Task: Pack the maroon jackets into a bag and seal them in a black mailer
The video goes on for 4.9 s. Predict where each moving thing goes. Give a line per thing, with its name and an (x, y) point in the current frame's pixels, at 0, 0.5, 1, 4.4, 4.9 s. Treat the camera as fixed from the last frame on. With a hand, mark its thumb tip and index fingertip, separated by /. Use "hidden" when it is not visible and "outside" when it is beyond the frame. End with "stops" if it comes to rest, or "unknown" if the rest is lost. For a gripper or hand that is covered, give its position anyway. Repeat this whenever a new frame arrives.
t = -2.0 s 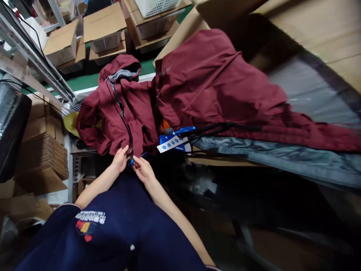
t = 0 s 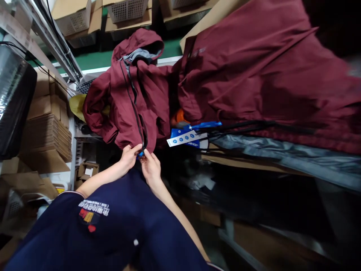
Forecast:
maroon hooded jacket: (131, 98) (130, 98) (130, 102) (139, 60) (132, 101)
left hand: (142, 145)/(139, 146) (141, 145)/(138, 146) (145, 147)/(139, 147) (60, 39)/(62, 45) (106, 78)/(103, 82)
right hand: (144, 150)/(145, 153) (138, 158)/(145, 152) (149, 149)/(149, 150) (210, 12)/(203, 0) (157, 50)/(164, 53)

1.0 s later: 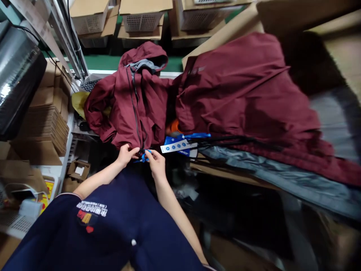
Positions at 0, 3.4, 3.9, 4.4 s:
maroon hooded jacket: (133, 104) (149, 65) (134, 103) (138, 88)
left hand: (142, 148)/(135, 148) (77, 31)/(78, 38) (113, 78)/(110, 81) (114, 60)/(116, 58)
right hand: (145, 151)/(145, 152) (216, 36)/(211, 24) (164, 61)/(170, 64) (155, 56)/(152, 56)

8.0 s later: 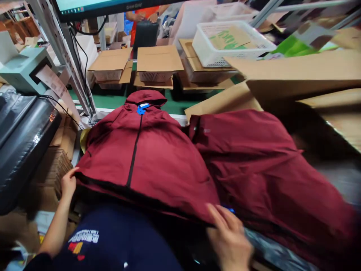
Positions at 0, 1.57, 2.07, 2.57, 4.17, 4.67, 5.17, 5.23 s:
maroon hooded jacket: (144, 154) (142, 154) (140, 145) (132, 150) (141, 131) (133, 142) (135, 148) (136, 144)
left hand: (74, 175)/(78, 166) (121, 168)/(122, 166) (123, 142)/(122, 145) (108, 134)/(104, 132) unknown
right hand: (211, 222)/(206, 204) (174, 182)/(176, 189) (252, 138)/(246, 132) (135, 151)/(140, 141) (144, 163)/(137, 162) (146, 122)/(147, 123) (158, 152)/(161, 144) (156, 150)/(161, 140)

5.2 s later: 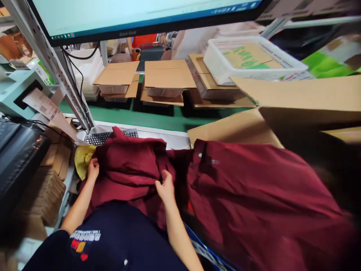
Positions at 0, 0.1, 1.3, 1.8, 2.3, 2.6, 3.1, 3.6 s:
maroon hooded jacket: (131, 172) (132, 168) (143, 157) (137, 180) (133, 179) (136, 176) (133, 181) (124, 173)
left hand: (102, 162)/(101, 157) (105, 161)/(103, 154) (117, 133)/(115, 133) (102, 162)/(104, 164) (106, 145)/(103, 146) (113, 166)/(107, 154) (115, 187)/(116, 174) (165, 207)/(179, 208)
right hand: (156, 178)/(160, 167) (154, 175)/(161, 163) (165, 137)/(164, 142) (163, 178)/(165, 178) (164, 149)/(166, 154) (152, 172)/(164, 163) (146, 196)/(146, 185) outside

